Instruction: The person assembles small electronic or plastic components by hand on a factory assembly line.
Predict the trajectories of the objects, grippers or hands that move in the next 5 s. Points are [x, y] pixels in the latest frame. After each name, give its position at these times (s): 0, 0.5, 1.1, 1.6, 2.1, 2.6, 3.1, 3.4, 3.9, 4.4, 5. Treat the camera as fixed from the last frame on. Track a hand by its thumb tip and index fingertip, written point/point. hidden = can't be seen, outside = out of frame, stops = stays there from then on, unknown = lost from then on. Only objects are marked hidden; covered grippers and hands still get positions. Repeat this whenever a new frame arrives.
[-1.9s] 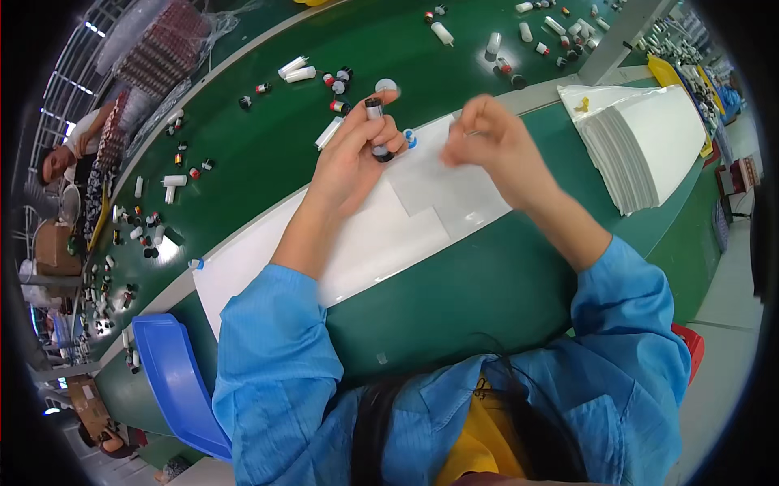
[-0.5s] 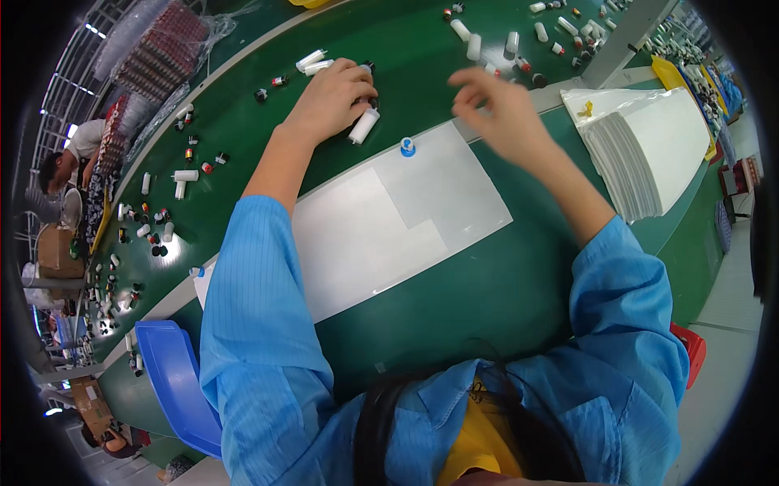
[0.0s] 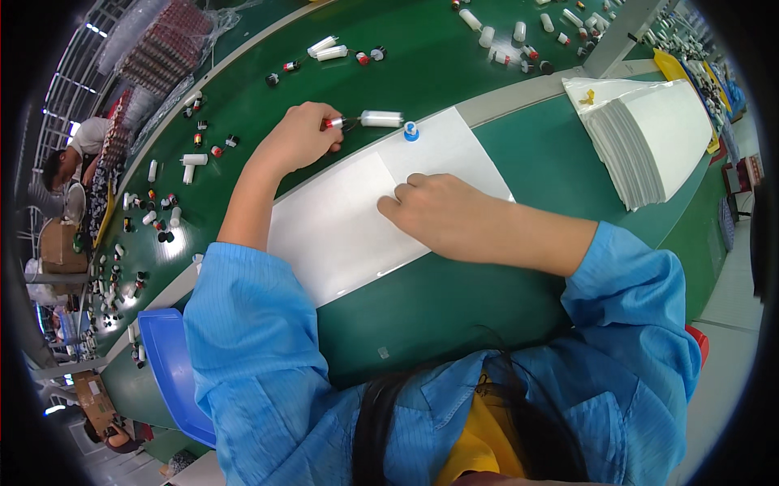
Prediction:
wired component with white cylinder: [347, 122] [354, 116] [351, 117] [361, 130] [370, 145] [453, 77] stops
wired component with white cylinder: [295, 64] [295, 64] [295, 64] [295, 64] [295, 64] [294, 59] [281, 120] [287, 136] [317, 156] [295, 168] [395, 105]
small white label: hidden [415, 198] [363, 113] [343, 137] [320, 159] hidden hidden hidden hidden hidden hidden
small white label: hidden hidden hidden hidden hidden hidden hidden [308, 236] [251, 189] [217, 214] hidden
left hand: [337, 133]/[336, 130] [348, 118]/[361, 117] [329, 123]/[352, 109] [329, 140]/[359, 126] [307, 163]/[351, 180] [271, 82]/[274, 64] [246, 146]/[241, 136] [247, 170]/[260, 155] [245, 196]/[264, 174] [202, 213]/[233, 201] [189, 174]/[184, 177]
right hand: [421, 223]/[412, 212] [424, 198]/[421, 177] [380, 108]/[394, 101] [354, 133]/[366, 129] [317, 163]/[317, 128] [338, 220]/[323, 209] [325, 295]/[310, 286] [315, 233]/[322, 220] [258, 186]/[277, 177] [220, 214]/[231, 200] [315, 147]/[317, 112]

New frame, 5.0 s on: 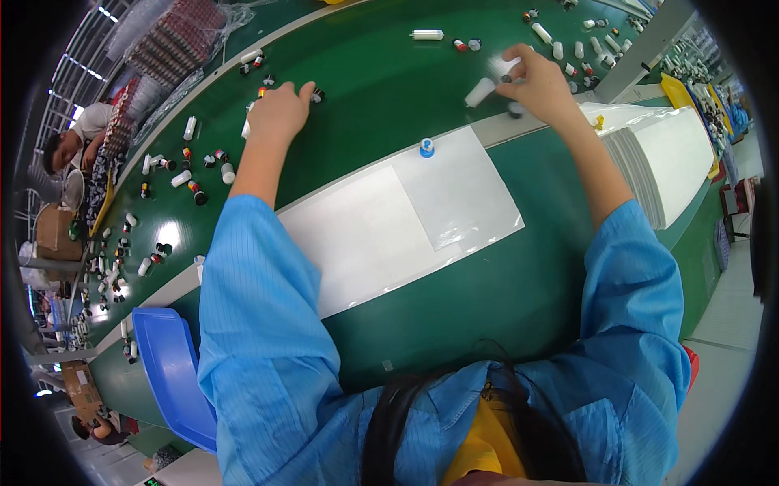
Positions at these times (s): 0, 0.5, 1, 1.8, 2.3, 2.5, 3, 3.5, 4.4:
wired component with white cylinder: [506, 85] [498, 100] stops
wired component with white cylinder: [302, 100] [330, 108] [342, 118] [357, 128] [331, 156] [319, 153] [338, 161] [302, 176] [340, 140]
wired component with white cylinder: [263, 91] [263, 91] [263, 91] [263, 91] [263, 91] [263, 91] [263, 91] [263, 91] [260, 196]
small white label: hidden hidden hidden [341, 134] [309, 169] [291, 162] [324, 169] hidden hidden
left hand: [306, 88]/[287, 96] [318, 121]/[318, 103] [338, 125]/[349, 117] [327, 133]/[356, 122] [283, 159]/[360, 165] [274, 147]/[334, 156] [308, 157]/[340, 177] [271, 174]/[294, 197] [205, 235]/[206, 217]
right hand: [504, 89]/[509, 61] [435, 288]/[430, 275] [416, 222]/[419, 197] [359, 131]/[371, 126] [322, 164]/[317, 156] [296, 167]/[295, 128] [328, 166]/[335, 146] [277, 189]/[285, 168] [267, 247]/[248, 243]

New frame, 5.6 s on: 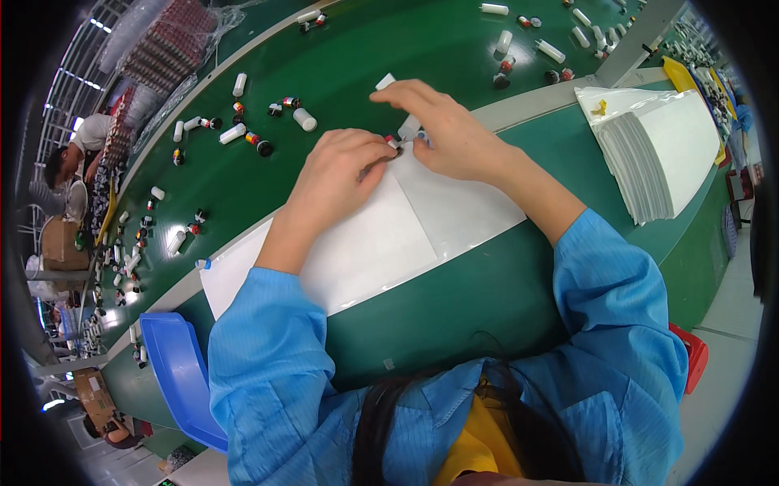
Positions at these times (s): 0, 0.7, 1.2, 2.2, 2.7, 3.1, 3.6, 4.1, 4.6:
wired component with white cylinder: [396, 140] [402, 85] [399, 87] [394, 73] [378, 74] [420, 102] [503, 54] stops
wired component with white cylinder: [292, 104] [292, 104] [292, 104] [292, 104] [292, 104] [292, 104] [363, 66] [324, 100] [361, 75]
small white label: [386, 81] [424, 22] [414, 11] [415, 54] [370, 51] [416, 88] hidden hidden hidden
left hand: [379, 163]/[389, 152] [394, 76]/[410, 84] [404, 85]/[402, 78] [395, 67]/[417, 47] [353, 43]/[401, 35] [392, 78]/[457, 105] [349, 63]/[363, 32] [317, 89]/[338, 93] [361, 78]/[369, 75]
right hand: [420, 130]/[387, 90] [449, 90]/[432, 16] [423, 101]/[403, 28] [446, 37]/[460, 42] [398, 38]/[414, 40] [428, 87]/[418, 52] [420, 139]/[399, 119] [380, 205]/[357, 195] [395, 166]/[378, 156]

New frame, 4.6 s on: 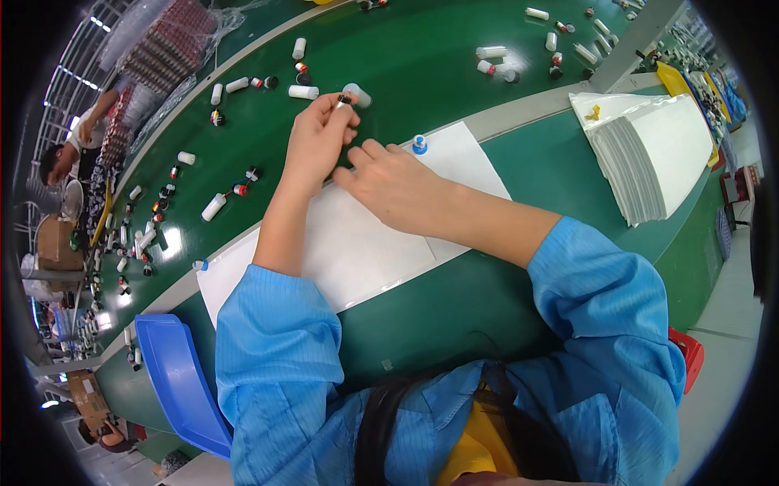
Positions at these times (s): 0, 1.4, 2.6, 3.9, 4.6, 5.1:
white label backing sheet: [368, 228] [368, 228] [368, 228] [379, 238] [470, 191] [470, 191]
blue magnetic pin: [420, 145] [420, 145] [420, 145] [439, 145] [517, 123] [517, 123]
blue magnetic pin: [201, 265] [201, 265] [201, 265] [212, 260] [268, 224] [317, 196]
wired component with white cylinder: [346, 103] [282, 148] [393, 99] [672, 58] stops
wired component with white cylinder: [307, 92] [307, 92] [307, 92] [307, 92] [562, 90] [559, 112]
left hand: [344, 109]/[353, 104] [283, 145]/[299, 123] [204, 241]/[193, 218] [190, 284]/[185, 278] [578, 92]/[574, 81] [574, 124]/[563, 112]
right hand: [377, 192]/[360, 183] [349, 220]/[334, 207] [358, 137]/[367, 91] [367, 211]/[380, 198] [626, 156]/[623, 150] [627, 175]/[625, 169]

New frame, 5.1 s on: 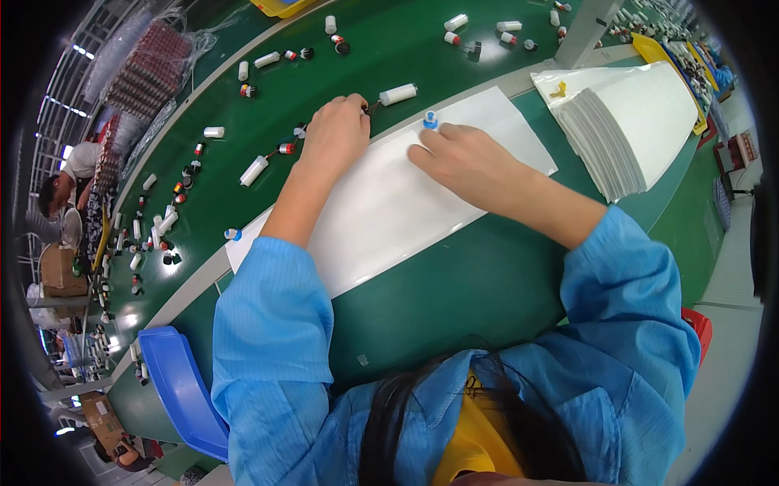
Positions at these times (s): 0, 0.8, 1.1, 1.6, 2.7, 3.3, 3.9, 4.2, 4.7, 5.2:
wired component with white cylinder: [371, 106] [358, 74] [352, 76] [402, 44] outside stops
wired component with white cylinder: [284, 149] [284, 149] [284, 149] [269, 127] [315, 62] [336, 71] [324, 69] [344, 79] [332, 54] [320, 61]
small white label: hidden [342, 50] [323, 55] hidden hidden hidden hidden hidden hidden hidden
small white label: hidden hidden hidden hidden [401, 63] [354, 39] [369, 46] [347, 39] [343, 29] [337, 64]
left hand: [366, 118]/[360, 107] [336, 63]/[356, 44] [307, 49]/[343, 52] [274, 133]/[270, 124] [302, 77]/[300, 75] [335, 70]/[348, 79] [330, 72]/[347, 74] [351, 80]/[364, 79] [335, 57]/[359, 62] [320, 67]/[346, 52]
right hand: [448, 158]/[434, 153] [350, 46]/[367, 42] [335, 49]/[347, 43] [353, 54]/[359, 25] [401, 72]/[408, 57] [360, 36]/[375, 29] [373, 44]/[387, 34] [358, 31]/[373, 21] [351, 31]/[363, 9] [351, 53]/[359, 45]

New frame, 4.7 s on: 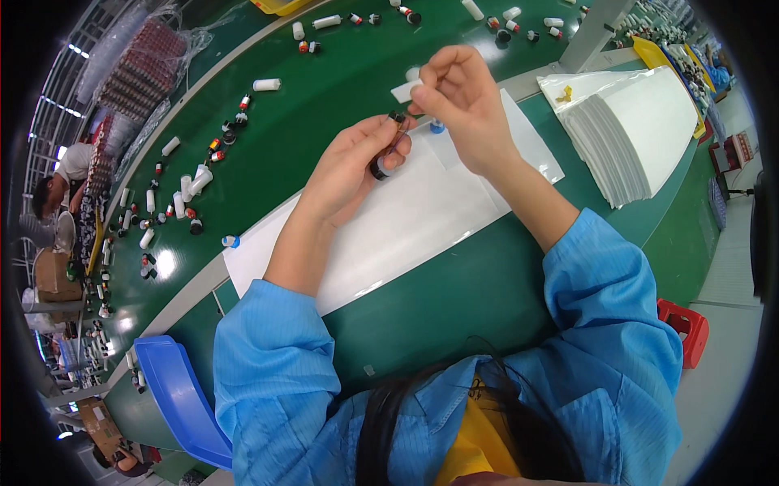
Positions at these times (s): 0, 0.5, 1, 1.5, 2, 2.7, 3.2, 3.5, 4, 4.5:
wired component with white cylinder: [397, 122] [388, 130] [377, 132] [444, 67] stops
wired component with white cylinder: [245, 103] [245, 103] [245, 103] [270, 87] [284, 97] [323, 146] [336, 154] [398, 82] [424, 79] [424, 79]
wired component with white cylinder: [217, 156] [217, 156] [217, 156] [217, 156] [217, 156] [217, 156] [217, 156] [217, 156] [189, 178] [209, 235]
small white label: [407, 91] [393, 125] [374, 128] hidden hidden hidden hidden hidden hidden hidden
left hand: [392, 119]/[413, 124] [374, 128]/[399, 110] [354, 122]/[406, 115] [270, 82]/[269, 85] [281, 103]/[278, 107] [309, 158]/[330, 131] [298, 157]/[348, 159] [259, 136]/[263, 130] [239, 134]/[237, 131] [260, 189]/[262, 177]
right hand: [416, 96]/[428, 69] [411, 119]/[416, 106] [390, 127]/[397, 113] [437, 85]/[434, 40] [441, 198]/[421, 187] [324, 145]/[345, 134] [321, 159]/[330, 135] [372, 108]/[382, 63] [403, 199]/[391, 182] [394, 238]/[372, 231]

